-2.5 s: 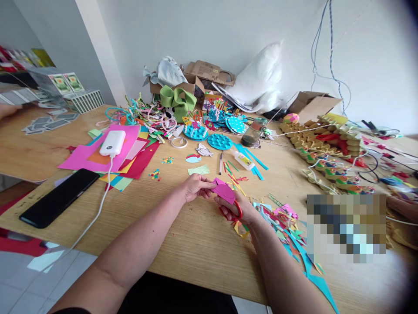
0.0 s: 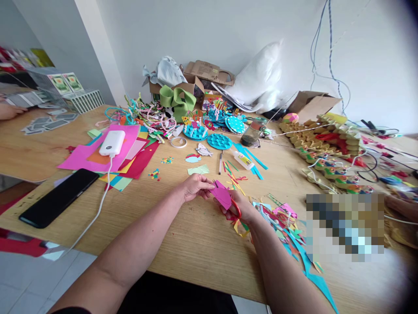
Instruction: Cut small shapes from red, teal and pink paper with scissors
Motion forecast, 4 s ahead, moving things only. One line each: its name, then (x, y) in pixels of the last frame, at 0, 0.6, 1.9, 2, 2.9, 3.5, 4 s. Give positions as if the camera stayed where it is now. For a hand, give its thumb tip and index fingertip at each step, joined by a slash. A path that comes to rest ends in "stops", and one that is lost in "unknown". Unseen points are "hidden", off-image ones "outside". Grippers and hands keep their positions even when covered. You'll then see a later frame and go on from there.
small pink paper piece: (221, 194) (220, 194) (217, 197) (217, 197) (214, 197) (211, 197) (207, 195)
red-handled scissors: (233, 204) (231, 202) (228, 198) stops

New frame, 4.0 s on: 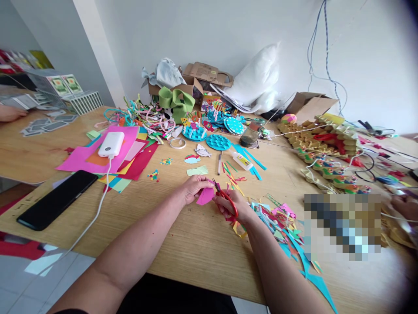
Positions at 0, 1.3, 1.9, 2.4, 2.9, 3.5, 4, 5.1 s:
small pink paper piece: (206, 196) (203, 195) (203, 194) (202, 193) (203, 189) (211, 176) (210, 175) (207, 175)
left hand: (217, 186)/(213, 185) (217, 186)/(214, 186) (218, 188)/(215, 185) (217, 188)/(214, 188) (214, 187)/(214, 186) (209, 171)/(209, 174) (220, 181)/(220, 180) (219, 181)/(216, 178)
right hand: (211, 200)/(221, 206) (211, 200)/(221, 207) (211, 199)/(223, 206) (211, 201)/(222, 208) (213, 199)/(225, 206) (212, 190)/(220, 199) (211, 189)/(217, 197) (208, 191)/(215, 198)

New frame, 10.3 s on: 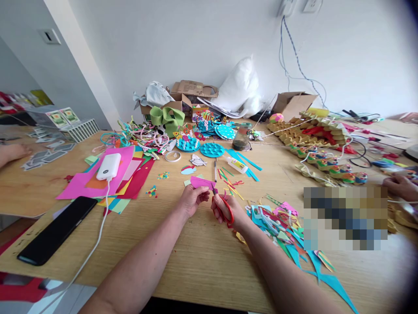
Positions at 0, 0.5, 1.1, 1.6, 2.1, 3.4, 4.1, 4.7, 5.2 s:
small pink paper piece: (202, 183) (203, 184) (203, 187) (207, 196) (210, 201) (211, 204) stops
left hand: (210, 188)/(208, 190) (210, 189)/(208, 190) (205, 183)/(200, 181) (211, 188)/(208, 187) (212, 190)/(209, 191) stops
right hand: (210, 196)/(213, 209) (210, 198)/(214, 210) (213, 195)/(214, 210) (218, 191)/(215, 209) (217, 194)/(221, 218) (216, 196)/(220, 219) (216, 196)/(221, 219) (216, 196)/(220, 218) (212, 200)/(220, 215)

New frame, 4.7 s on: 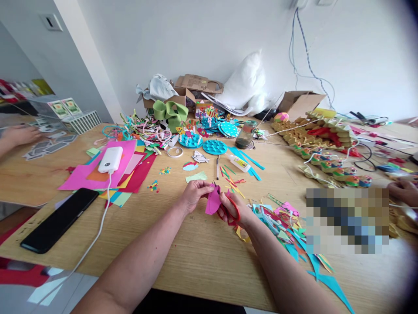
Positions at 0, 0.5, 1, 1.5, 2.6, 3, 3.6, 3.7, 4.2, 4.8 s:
small pink paper piece: (213, 201) (212, 201) (211, 202) (211, 202) (210, 202) (208, 203) (204, 202) stops
right hand: (219, 193)/(221, 215) (214, 197)/(221, 212) (217, 196)/(221, 214) (217, 196)/(222, 214) (215, 199)/(220, 209) (215, 201)/(220, 211) (213, 202)/(222, 212) (214, 203)/(222, 213) (219, 198)/(219, 212) (218, 198)/(220, 212)

